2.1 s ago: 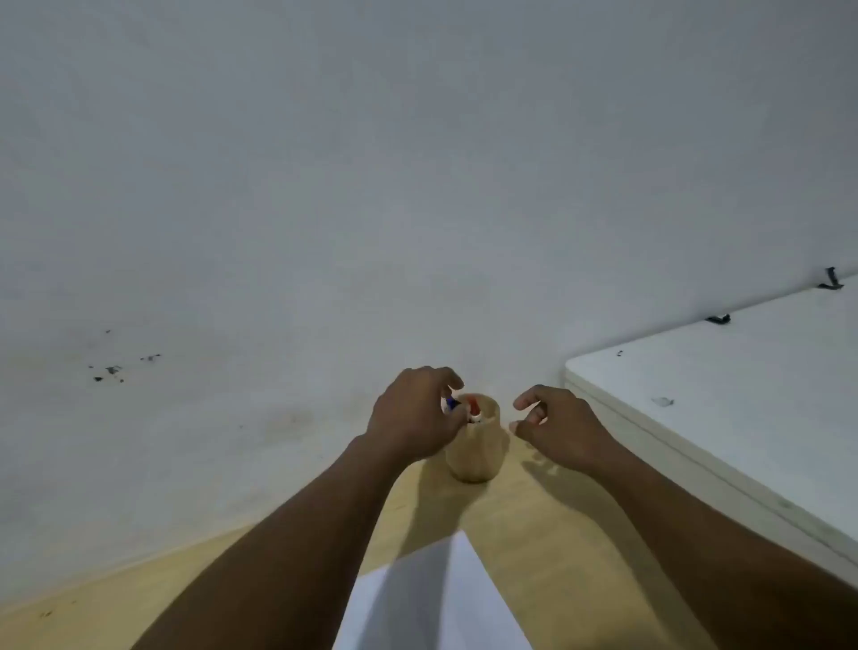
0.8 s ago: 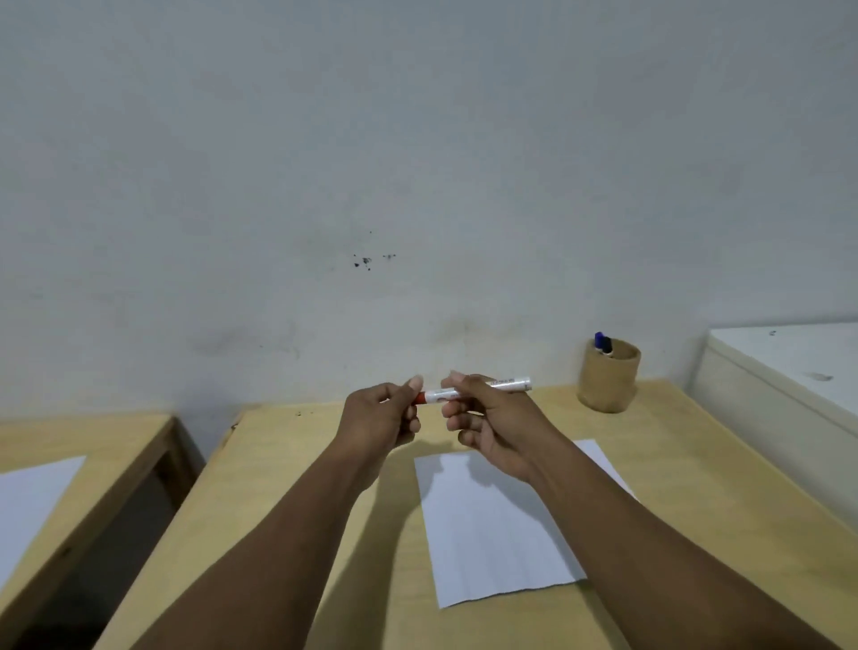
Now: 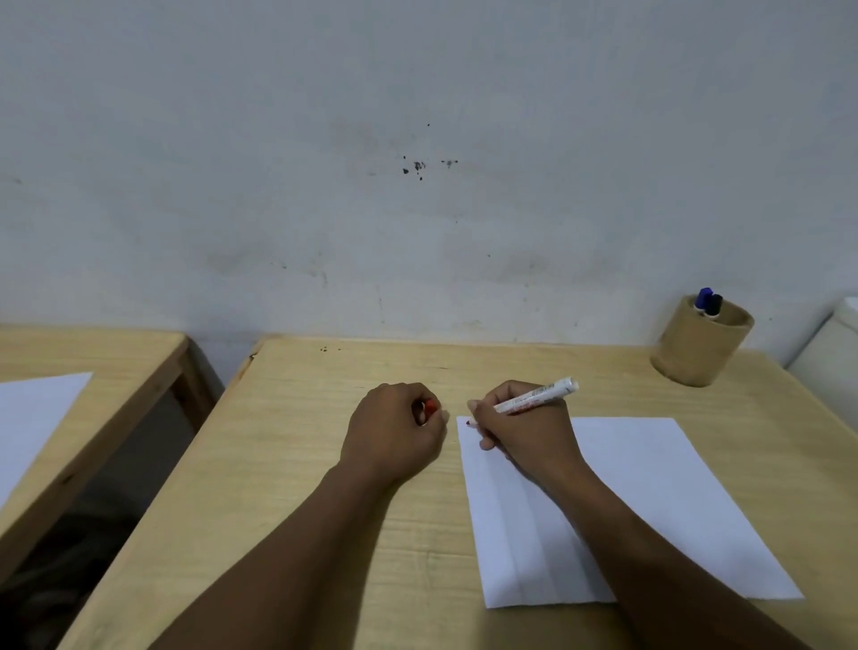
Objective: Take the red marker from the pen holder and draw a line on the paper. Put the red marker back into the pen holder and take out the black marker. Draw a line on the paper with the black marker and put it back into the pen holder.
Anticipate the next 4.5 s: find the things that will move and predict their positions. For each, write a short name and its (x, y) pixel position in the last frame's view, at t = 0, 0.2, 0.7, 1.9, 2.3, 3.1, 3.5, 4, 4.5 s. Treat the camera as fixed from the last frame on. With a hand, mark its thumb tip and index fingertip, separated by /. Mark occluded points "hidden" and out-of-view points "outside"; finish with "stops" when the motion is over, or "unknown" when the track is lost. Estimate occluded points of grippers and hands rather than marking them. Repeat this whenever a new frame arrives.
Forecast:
white marker with red tip: (527, 401) (518, 405) (523, 403) (731, 324) (727, 251) (702, 293) stops
white marker with black tip: (712, 312) (712, 312) (712, 312) (712, 312) (712, 312) (740, 295) (736, 288) (559, 302) (493, 289)
red marker cap: (430, 407) (429, 406) (431, 405) (658, 311) (675, 299) (700, 282) stops
black marker cap: (715, 304) (715, 304) (715, 304) (715, 304) (715, 304) (750, 279) (750, 230) (536, 239) (432, 290)
left hand: (441, 412)/(441, 419) (437, 412)/(441, 417) (433, 413)/(440, 413) (665, 310)/(669, 311) (680, 238)/(681, 240) (699, 274)/(705, 262) (733, 177)/(723, 194) (547, 214)/(525, 238) (423, 264)/(441, 303)
right hand: (470, 402)/(483, 415) (462, 412)/(477, 421) (467, 411)/(479, 419) (724, 301)/(709, 315) (739, 316)/(742, 316) (738, 282)/(740, 286) (730, 242)/(738, 247) (540, 290)/(553, 289) (518, 260)/(502, 282)

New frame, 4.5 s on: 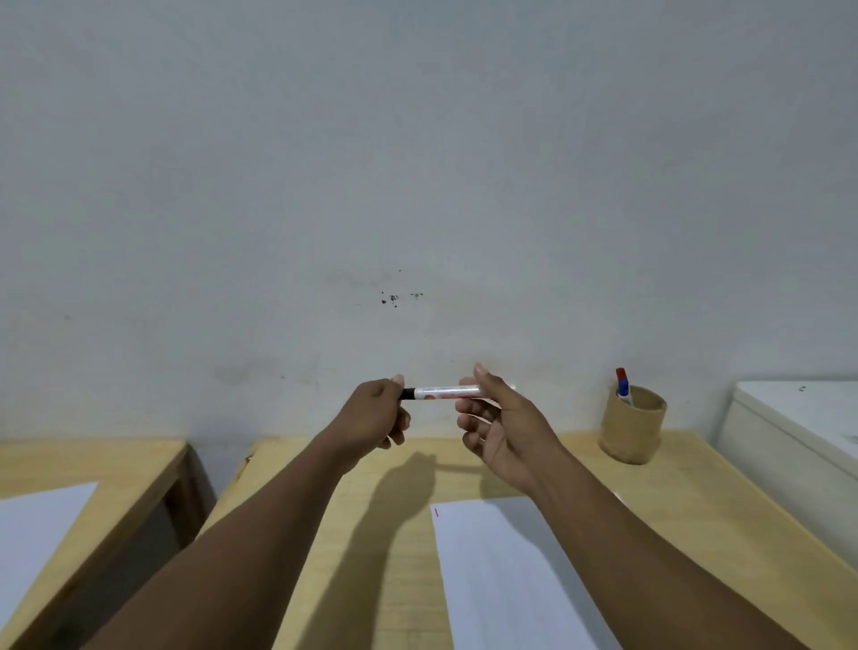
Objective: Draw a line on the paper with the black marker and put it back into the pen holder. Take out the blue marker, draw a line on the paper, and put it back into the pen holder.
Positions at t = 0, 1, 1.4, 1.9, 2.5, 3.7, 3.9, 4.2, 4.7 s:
white marker with black tip: (452, 393) (487, 482) (488, 487) (517, 464) (581, 438) (623, 382) (647, 378) (657, 363) (642, 391)
black marker cap: (406, 394) (412, 502) (410, 503) (459, 469) (522, 427) (595, 364) (620, 351) (653, 334) (639, 375)
blue marker cap: (623, 387) (623, 387) (623, 387) (623, 387) (623, 387) (623, 387) (623, 387) (623, 387) (616, 368)
left hand: (398, 375)/(413, 405) (436, 507)/(405, 501) (435, 534)/(407, 504) (423, 497)/(420, 497) (520, 413)/(521, 423) (594, 352)/(588, 363) (640, 340)/(626, 347) (620, 384)/(628, 362) (622, 372)/(616, 371)
right hand: (467, 371)/(458, 387) (456, 488)/(460, 499) (454, 494)/(459, 501) (481, 457)/(485, 466) (566, 422)/(554, 430) (643, 399)/(661, 381) (648, 389)/(646, 384) (655, 376)/(659, 381) (647, 404)/(646, 401)

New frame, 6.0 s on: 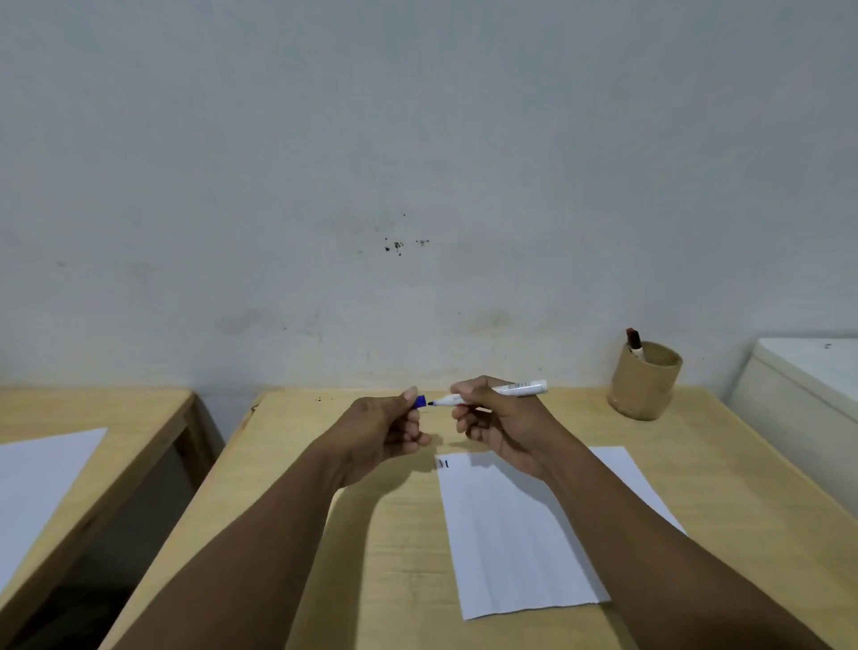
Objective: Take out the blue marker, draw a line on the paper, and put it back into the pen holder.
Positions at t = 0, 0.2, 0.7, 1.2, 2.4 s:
white marker with blue tip: (489, 393) (517, 399) (495, 436) (510, 426) (621, 336)
blue marker cap: (418, 402) (403, 434) (422, 453) (417, 446) (578, 328)
left hand: (415, 396)/(417, 420) (403, 434)/(397, 448) (427, 462)/(416, 458) (430, 453)/(415, 457) (576, 323)/(573, 337)
right hand: (461, 392)/(455, 395) (486, 404)/(475, 408) (457, 451)/(464, 458) (469, 436)/(473, 440) (638, 325)/(628, 342)

